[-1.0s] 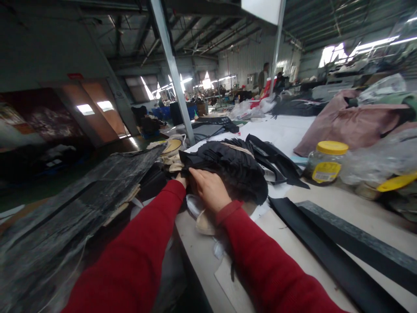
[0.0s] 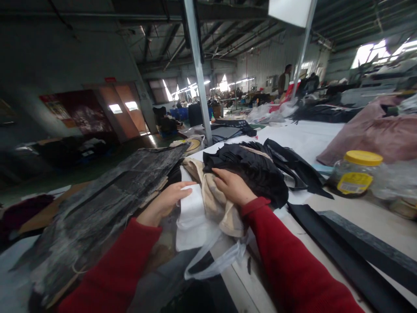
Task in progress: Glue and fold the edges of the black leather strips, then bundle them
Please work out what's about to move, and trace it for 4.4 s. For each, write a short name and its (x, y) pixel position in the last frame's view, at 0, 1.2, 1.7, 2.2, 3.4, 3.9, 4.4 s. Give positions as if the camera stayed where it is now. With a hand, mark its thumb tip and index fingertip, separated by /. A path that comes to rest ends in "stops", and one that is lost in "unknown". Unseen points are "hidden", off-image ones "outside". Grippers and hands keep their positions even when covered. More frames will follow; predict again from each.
white paper notebook: (194, 219) (163, 231) (175, 219) (239, 152) hidden hidden outside
beige patterned cloth: (214, 196) (223, 219) (226, 222) stops
white fabric strip: (218, 259) (218, 259) (218, 259) (222, 258) (179, 262) stops
left hand: (196, 192)/(198, 186) (142, 203)/(149, 188) (132, 198)/(150, 180) (181, 219)/(186, 206) (346, 279)/(337, 267) unknown
right hand: (216, 179)/(211, 170) (227, 217)/(221, 210) (193, 200)/(192, 192) (235, 166)/(234, 159) unknown

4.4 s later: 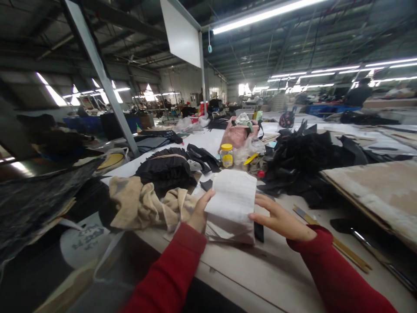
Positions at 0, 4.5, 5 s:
white paper notebook: (231, 203) (276, 256) (276, 256)
beige patterned cloth: (150, 205) (160, 206) (157, 207)
left hand: (216, 192)/(221, 187) (154, 232)/(157, 224) unknown

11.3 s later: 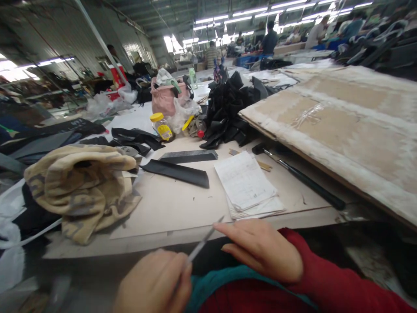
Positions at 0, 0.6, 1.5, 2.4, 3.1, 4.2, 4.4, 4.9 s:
pen with black grip: hidden (304, 188) (284, 190) (289, 193) (291, 201) (295, 189) (297, 188) (302, 184)
right hand: (231, 246)/(216, 226) (285, 187)/(279, 187) (263, 191)/(261, 198) (266, 192)/(264, 199) (263, 199)/(260, 202) (273, 187)/(271, 193) (273, 186)/(272, 193) (277, 182)/(275, 187)

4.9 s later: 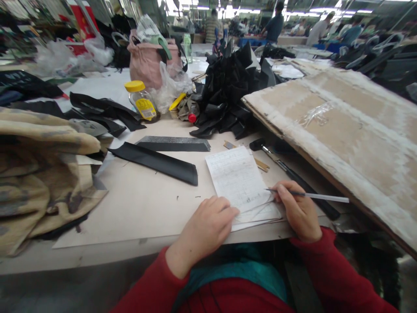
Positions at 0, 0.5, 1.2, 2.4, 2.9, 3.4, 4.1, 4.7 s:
pen with black grip: (308, 195) (302, 198) (297, 200) (296, 199) (296, 199) (299, 198) (296, 197) (302, 195)
left hand: (232, 219)/(238, 216) (251, 221)/(254, 210) (256, 220)/(260, 209) stops
right hand: (279, 188)/(274, 193) (274, 192)/(269, 197) (271, 194)/(266, 200) (270, 193)/(266, 200) (270, 193)/(266, 199) (272, 192)/(267, 200) (272, 192)/(268, 199) (277, 189)/(271, 197)

